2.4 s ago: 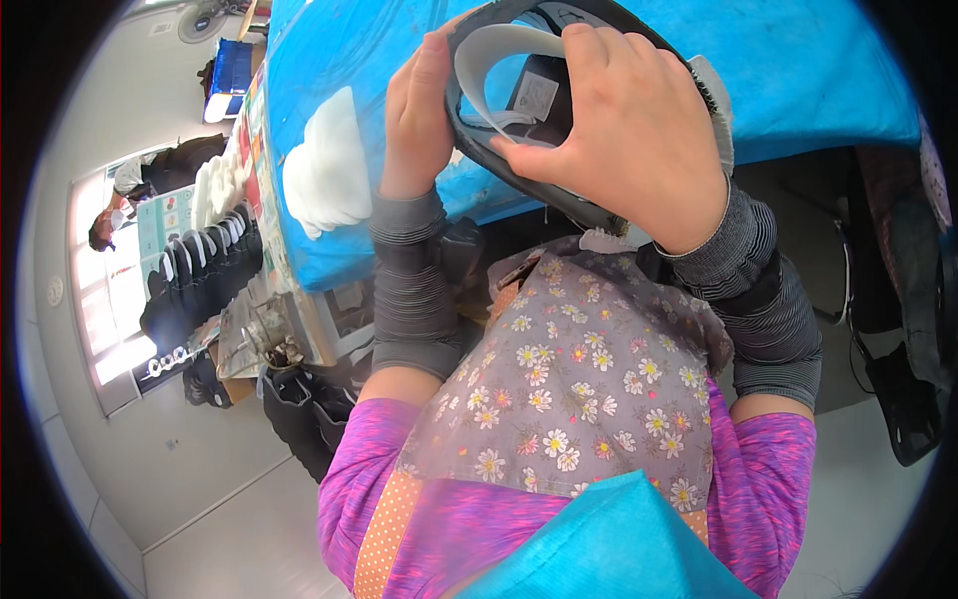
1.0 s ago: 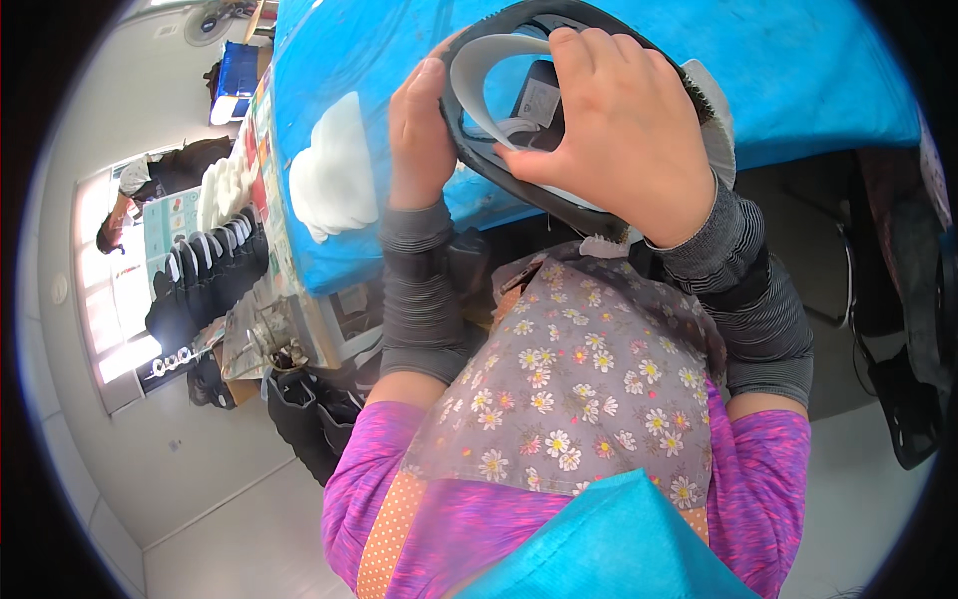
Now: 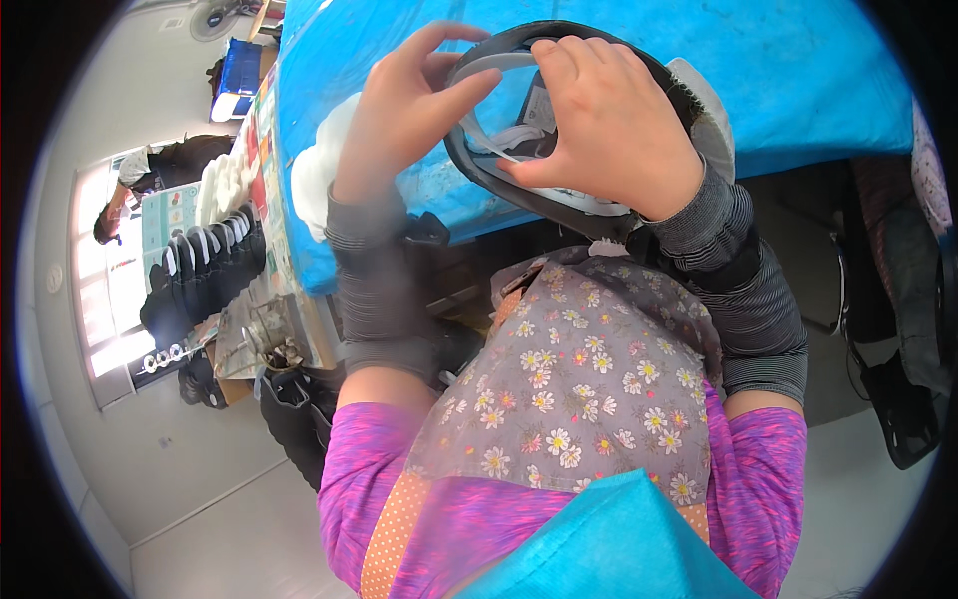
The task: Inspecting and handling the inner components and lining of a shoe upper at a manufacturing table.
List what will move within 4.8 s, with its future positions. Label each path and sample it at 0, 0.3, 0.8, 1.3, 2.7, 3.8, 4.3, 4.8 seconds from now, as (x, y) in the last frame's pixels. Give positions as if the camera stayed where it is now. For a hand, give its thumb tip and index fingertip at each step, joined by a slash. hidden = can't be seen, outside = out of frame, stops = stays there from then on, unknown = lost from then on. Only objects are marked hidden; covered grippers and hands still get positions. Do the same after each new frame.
black shoe upper: (581, 132) (585, 134) (584, 134) (600, 128) (605, 119) (608, 124) (598, 123) (574, 162)
translucent white heel stiffener: (473, 75) (475, 87) (475, 93) (486, 79) (492, 41) (486, 57) (479, 69) (465, 76)
left hand: (492, 78)/(483, 41) (491, 68)/(483, 49) (489, 65)/(477, 58) (483, 59)/(476, 54) (453, 70)/(473, 19) (487, 125)/(461, 25) (484, 133)/(458, 51) (503, 121)/(464, 39)
right hand: (513, 146)/(544, 62) (508, 149)/(541, 67) (511, 156)/(545, 60) (506, 164)/(481, 124) (543, 121)/(504, 89) (511, 145)/(490, 99) (511, 166)/(489, 112) (546, 37)/(547, 31)

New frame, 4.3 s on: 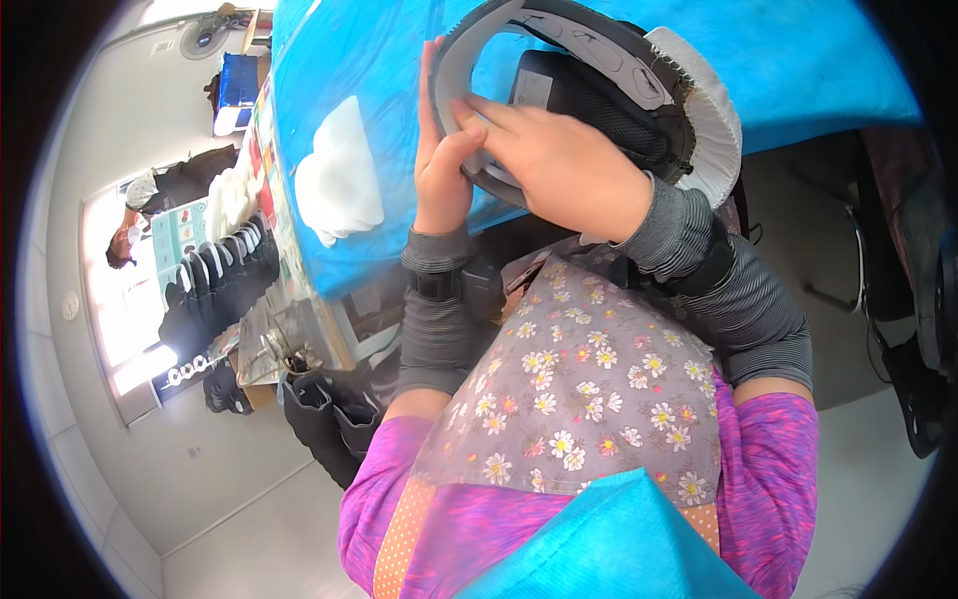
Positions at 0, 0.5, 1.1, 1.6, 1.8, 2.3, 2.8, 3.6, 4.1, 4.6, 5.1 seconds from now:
black shoe upper: (587, 108) (564, 152) (556, 157) (559, 156) (559, 155) (548, 159) (548, 161) (550, 155) stops
translucent white heel stiffener: (455, 66) (441, 75) (482, 63) (480, 47) (483, 47) (481, 40) (501, 37) (513, 30) stops
left hand: (467, 132)/(434, 50) (485, 117)/(435, 37) (446, 112)/(467, 49) (468, 75)/(459, 50) (460, 73)/(453, 56) (463, 54)/(454, 45) (495, 34)/(491, 25) (485, 58)/(471, 46) (466, 68)/(450, 58) (457, 87)/(444, 78) (450, 88)/(434, 79)
right hand: (500, 162)/(470, 110) (519, 24)/(521, 18) (553, 22)/(551, 25) (547, 14)/(542, 13) (548, 20)/(543, 18) (520, 16)/outside (516, 25)/(525, 13) (557, 30)/(576, 17) (578, 31)/(594, 22) (597, 36)/(610, 27) (605, 42)/(621, 34)

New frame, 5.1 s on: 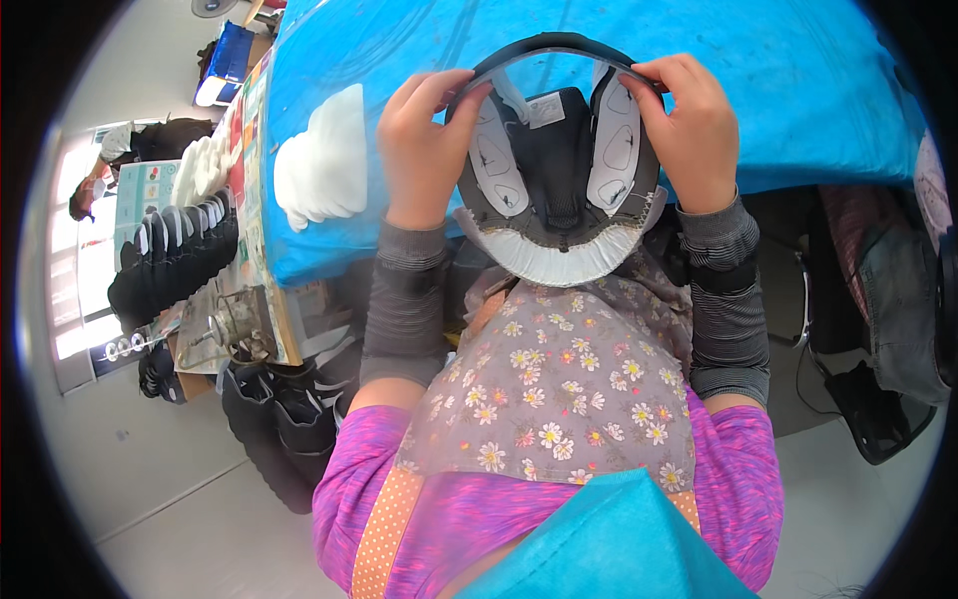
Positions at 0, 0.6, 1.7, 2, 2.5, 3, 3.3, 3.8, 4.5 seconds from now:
black shoe upper: (558, 162) (559, 159) (529, 122) (544, 141) (546, 162) (541, 173) (544, 167) (547, 164) (546, 134)
translucent white heel stiffener: (551, 52) (548, 64) (492, 49) hidden hidden hidden hidden hidden hidden
left hand: (483, 85)/(472, 73) (504, 104)/(467, 50) (493, 74)/(489, 99) (483, 82)/(477, 84) (508, 79)/(497, 61) (512, 86)/(509, 59) (518, 84)/(512, 57) (507, 105)/(490, 77) (490, 63)/(480, 42)
right hand: (626, 78)/(641, 75) (616, 75)/(633, 46) (538, 133)/(548, 137) (583, 70)/(599, 79) (577, 73)/(587, 59) (556, 73)/(539, 50) (560, 68)/(544, 46) (588, 76)/(587, 57) (571, 36)/(577, 28)

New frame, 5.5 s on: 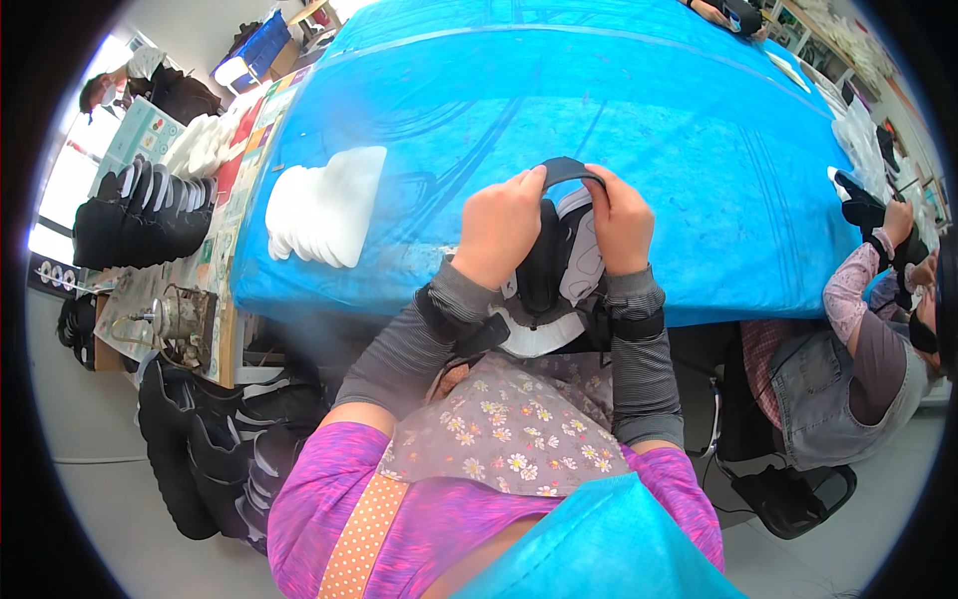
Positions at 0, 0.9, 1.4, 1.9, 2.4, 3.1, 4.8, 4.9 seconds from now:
black shoe upper: (548, 258) (537, 263) (535, 259) (532, 260) (548, 250) (306, 225) (233, 261) (234, 261)
left hand: (540, 191)/(543, 171) (556, 180)/(559, 167) (532, 184)/(528, 166) (515, 210)/(504, 185) (536, 227)/(518, 212) (253, 233)/(236, 216) (242, 290)/(230, 287) (243, 288)/(231, 286)
right hand: (588, 181)/(591, 168) (575, 183)/(576, 168) (586, 195)/(587, 175) (587, 211)/(595, 218) (552, 216)/(571, 233) (597, 257)/(595, 217) (628, 254)/(632, 236) (628, 254)/(631, 237)

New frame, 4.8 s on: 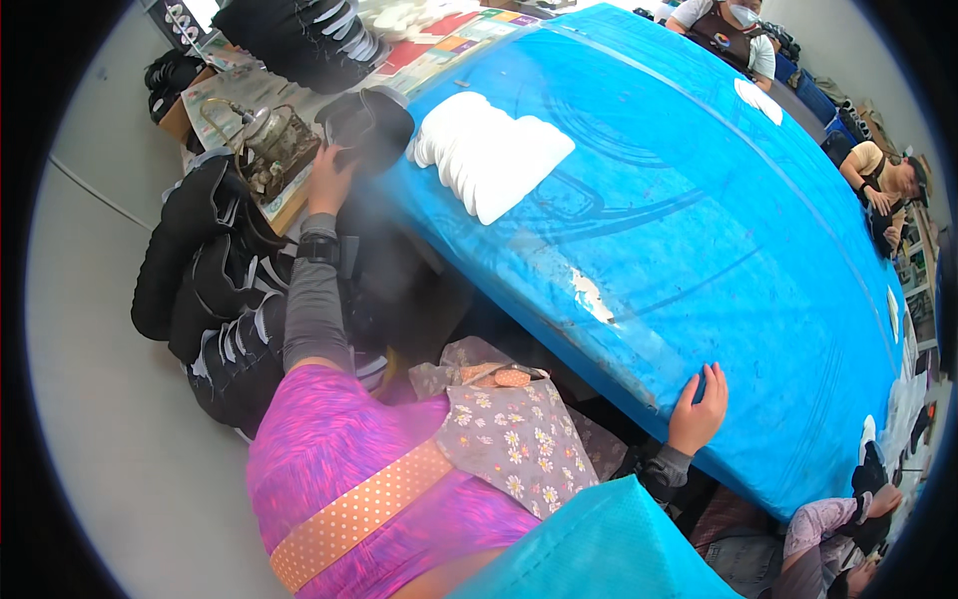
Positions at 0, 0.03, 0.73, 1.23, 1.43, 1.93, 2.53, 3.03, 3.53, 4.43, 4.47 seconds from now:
black shoe upper: (365, 130) (366, 130) (391, 108) (381, 109) stops
left hand: (355, 160)/(346, 150) (357, 160)/(347, 150) (325, 132)/(325, 122) (349, 126)/(347, 111) (347, 141)/(346, 124) (499, 167)/(498, 141) (496, 174)/(495, 143) (528, 171)/(523, 156) (522, 184)/(526, 173) unknown

